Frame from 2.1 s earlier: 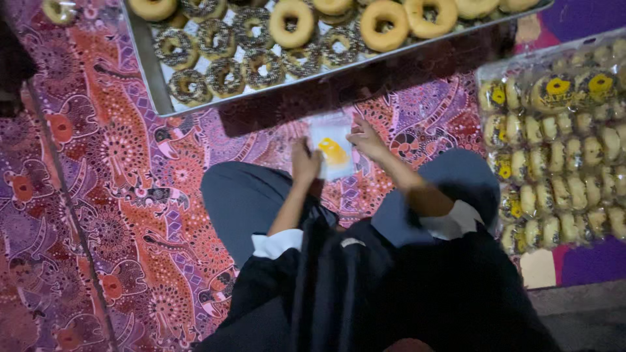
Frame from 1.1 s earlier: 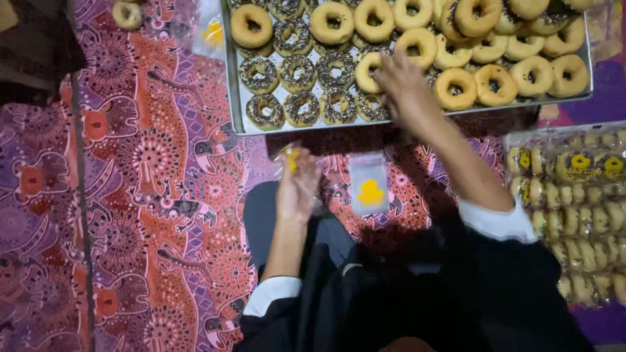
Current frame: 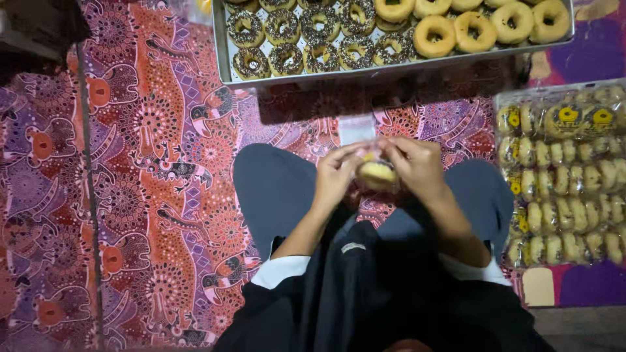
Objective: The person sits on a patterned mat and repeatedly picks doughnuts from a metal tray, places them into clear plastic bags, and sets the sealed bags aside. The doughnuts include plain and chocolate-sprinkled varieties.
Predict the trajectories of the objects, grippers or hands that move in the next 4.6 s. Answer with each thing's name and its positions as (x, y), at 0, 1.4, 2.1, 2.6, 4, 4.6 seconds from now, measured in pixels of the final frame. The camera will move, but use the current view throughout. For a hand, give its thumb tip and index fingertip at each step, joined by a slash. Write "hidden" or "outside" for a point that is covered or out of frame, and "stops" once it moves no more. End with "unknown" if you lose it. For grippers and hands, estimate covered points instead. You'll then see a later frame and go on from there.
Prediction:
chocolate-sprinkled doughnut: (377, 174) (297, 151) (417, 118) stops
chocolate-sprinkled doughnut: (434, 36) (434, 36) (434, 36) (434, 36) (379, 151) (392, 235)
clear bag with yellow logo: (375, 168) (298, 154) (417, 118) stops
clear bag with yellow logo: hidden hidden hidden (355, 119) (384, 159) (397, 236)
left hand: (361, 152)/(366, 140) (282, 178)/(281, 177) (350, 166)/(341, 122) (357, 144)/(326, 111) (373, 155)/(374, 138) (382, 221)/(396, 218)
right hand: (388, 150)/(384, 141) (326, 161)/(323, 163) (364, 138)/(362, 126) (354, 124)/(360, 122) (392, 169)/(394, 154) (434, 185)/(434, 165)

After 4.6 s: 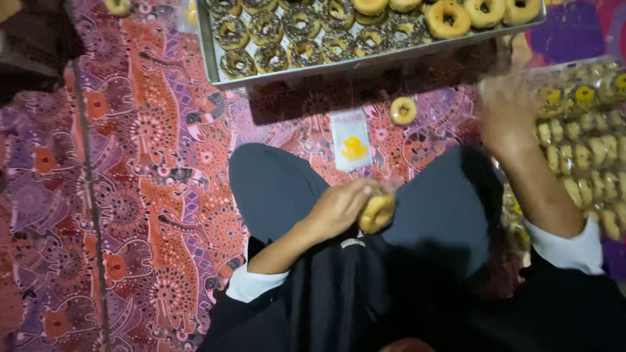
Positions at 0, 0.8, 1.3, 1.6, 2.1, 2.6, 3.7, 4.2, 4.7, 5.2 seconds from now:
chocolate-sprinkled doughnut: (377, 211) (282, 190) (405, 105) stops
chocolate-sprinkled doughnut: (371, 3) (371, 3) (371, 3) (371, 3) outside (345, 148) (382, 181) (389, 211) (346, 199) (263, 162)
clear bag with yellow logo: (378, 207) (283, 191) (405, 104) stops
clear bag with yellow logo: hidden hidden hidden hidden (273, 121) (331, 116) (378, 178) (393, 208) (346, 199) (263, 162)
left hand: (371, 205)/(385, 200) (275, 209)/(271, 207) (342, 161)/(330, 122) (340, 165)/(328, 127) (259, 117)/(275, 110) (309, 100)/(319, 94) (366, 169)/(369, 160) (375, 197)/(389, 191) (329, 169)/(339, 169) (251, 168)/(246, 164)
right hand: (420, 166)/(418, 147) (296, 190)/(300, 189) (380, 114)/(381, 106) (332, 139)/(335, 137) (363, 20)/(372, 4) (370, 147)/(353, 140) (382, 166)/(378, 155) (432, 134)/(435, 129) (357, 169)/(345, 167) (280, 144)/(278, 150)

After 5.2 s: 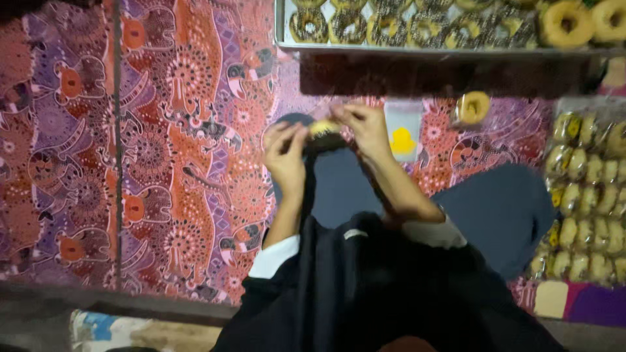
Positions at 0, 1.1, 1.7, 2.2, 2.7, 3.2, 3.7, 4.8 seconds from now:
chocolate-sprinkled doughnut: (324, 136) (490, 111) stops
chocolate-sprinkled doughnut: (565, 23) (565, 23) (575, 19) (441, 169) (448, 147) (458, 227) (462, 225) (325, 171)
clear bag with yellow logo: (324, 136) (488, 113) stops
clear bag with yellow logo: hidden hidden (353, 106) (441, 110) (446, 153) (460, 223) (463, 225) (326, 172)
left hand: (302, 136)/(298, 130) (383, 147)/(384, 104) (329, 94)/(345, 86) (416, 83)/(446, 81) (445, 152)/(448, 129) (444, 199)/(454, 182) (446, 197)/(448, 191) (310, 184)/(307, 185)
right hand: (337, 116)/(332, 122) (378, 123)/(380, 114) (528, 59)/(532, 49) (462, 160)/(439, 142) (465, 174)/(526, 147) (461, 203)/(466, 180) (465, 213)/(468, 197) (341, 174)/(340, 175)

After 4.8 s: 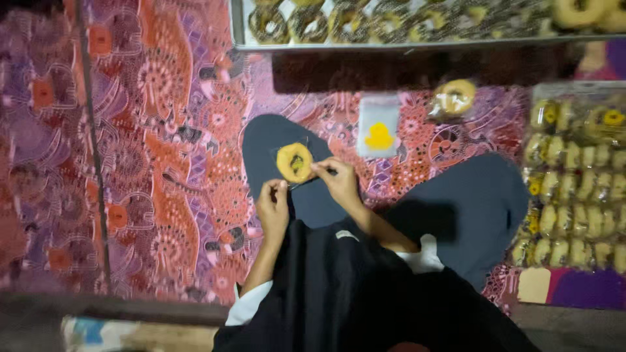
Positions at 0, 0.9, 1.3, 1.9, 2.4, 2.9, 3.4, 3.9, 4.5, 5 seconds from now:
chocolate-sprinkled doughnut: hidden hidden hidden hidden hidden (484, 204) (486, 192) (509, 197) outside outside
chocolate-sprinkled doughnut: hidden (444, 86) (444, 86) (444, 86) (429, 94) (507, 184) hidden hidden hidden hidden
chocolate-sprinkled doughnut: (456, 97) (477, 171) (491, 171) hidden hidden hidden hidden hidden hidden hidden
chocolate-sprinkled doughnut: (294, 162) (461, 196) (484, 171) (573, 166) (569, 144) (588, 152) stops
clear bag with yellow logo: hidden hidden hidden hidden hidden (483, 204) (486, 192) (511, 197) outside outside
clear bag with yellow logo: hidden (441, 87) (441, 87) (441, 87) (428, 94) (504, 184) hidden hidden hidden hidden
clear bag with yellow logo: (454, 99) (475, 172) (489, 172) hidden hidden hidden hidden hidden hidden hidden
clear bag with yellow logo: (295, 163) (465, 196) (488, 170) (575, 166) (569, 144) (590, 151) stops
left hand: (284, 176)/(282, 178) (451, 166)/(465, 161) (465, 152)/(492, 159) (453, 133)/(450, 132) (427, 104)/(400, 83) (479, 163)/(496, 187) (466, 153)/(499, 163) (482, 165)/(499, 171) (330, 116)/(325, 108) (354, 140)/(350, 98)
right hand: (315, 162)/(315, 163) (471, 205)/(478, 168) (465, 194)/(519, 162) (538, 175)/(561, 166) (542, 153)/(601, 133) (496, 216)/(528, 178) (502, 197)/(522, 166) (490, 208)/(542, 171) (504, 119)/(495, 112) (369, 115)/(365, 105)

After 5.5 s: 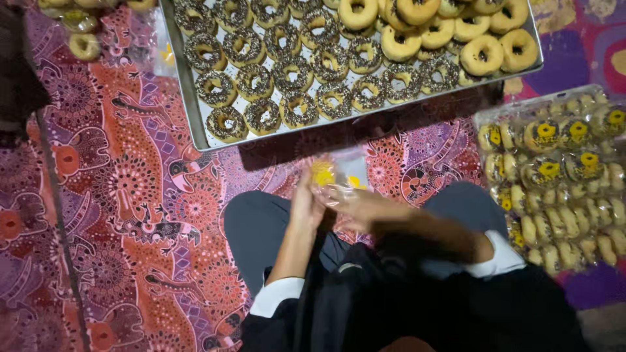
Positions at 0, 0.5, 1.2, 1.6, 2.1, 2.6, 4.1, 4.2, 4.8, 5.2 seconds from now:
chocolate-sprinkled doughnut: hidden (438, 86) (352, 186) (385, 262) (356, 277) (291, 231) (407, 161) stops
chocolate-sprinkled doughnut: hidden hidden hidden hidden hidden hidden outside (479, 34) (367, 217) (383, 266)
clear bag with yellow logo: (328, 183) (341, 169) (353, 190) (383, 259) (356, 275) (293, 232) (407, 161) stops
clear bag with yellow logo: hidden hidden hidden hidden hidden hidden (321, 145) (323, 152) (359, 202) (382, 258)
left hand: (303, 168)/(310, 160) (308, 143)/(333, 131) (348, 191)/(350, 180) (376, 249)/(387, 243) (336, 254)/(350, 242) (282, 257)/(280, 253) (289, 139)/(303, 118) (289, 139)/(306, 116) (367, 193)/(361, 170) (366, 231)/(372, 219)
right hand: (349, 198)/(334, 192) (447, 97)/(442, 80) (373, 214)/(376, 205) (391, 238)/(386, 224) (357, 262)/(350, 259) (309, 234)/(309, 228) outside (490, 40)/(493, 54) (391, 216)/(395, 182) (392, 232)/(389, 224)

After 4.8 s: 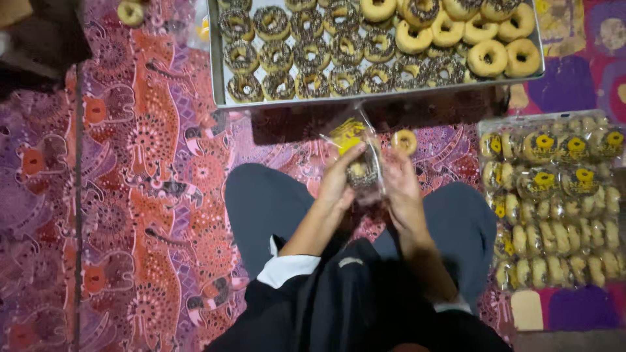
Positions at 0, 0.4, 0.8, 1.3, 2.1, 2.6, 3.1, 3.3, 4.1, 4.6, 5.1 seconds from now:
chocolate-sprinkled doughnut: (361, 168) (371, 207) (363, 237) (331, 211) (413, 145) (409, 136) stops
chocolate-sprinkled doughnut: (419, 9) (419, 9) (419, 9) (419, 9) (419, 9) (419, 9) (415, 9) (396, 131) (378, 194) (334, 184) (298, 175)
clear bag with yellow logo: (355, 154) (370, 200) (364, 234) (331, 211) (413, 145) (409, 137) stops
clear bag with yellow logo: hidden hidden hidden hidden hidden (349, 159) (313, 140) (337, 136) (376, 186) (335, 182) (300, 178)
left hand: (363, 148)/(360, 131) (358, 179)/(366, 171) (364, 229)/(377, 224) (313, 201)/(311, 196) (350, 184)/(341, 150) (340, 159)/(316, 140) (292, 122)/(311, 118) (314, 120)/(334, 115) (366, 179)/(363, 158) (387, 230)/(392, 221) (281, 207)/(280, 205)
right hand: (383, 167)/(390, 142) (382, 177)/(380, 170) (404, 190)/(398, 171) (342, 190)/(335, 192) (393, 148)/(396, 140) (347, 165)/(349, 158) (399, 52)/(429, 1) (383, 151)/(445, 89) (385, 168)/(381, 159) (398, 214)/(393, 194) (323, 193)/(321, 190)

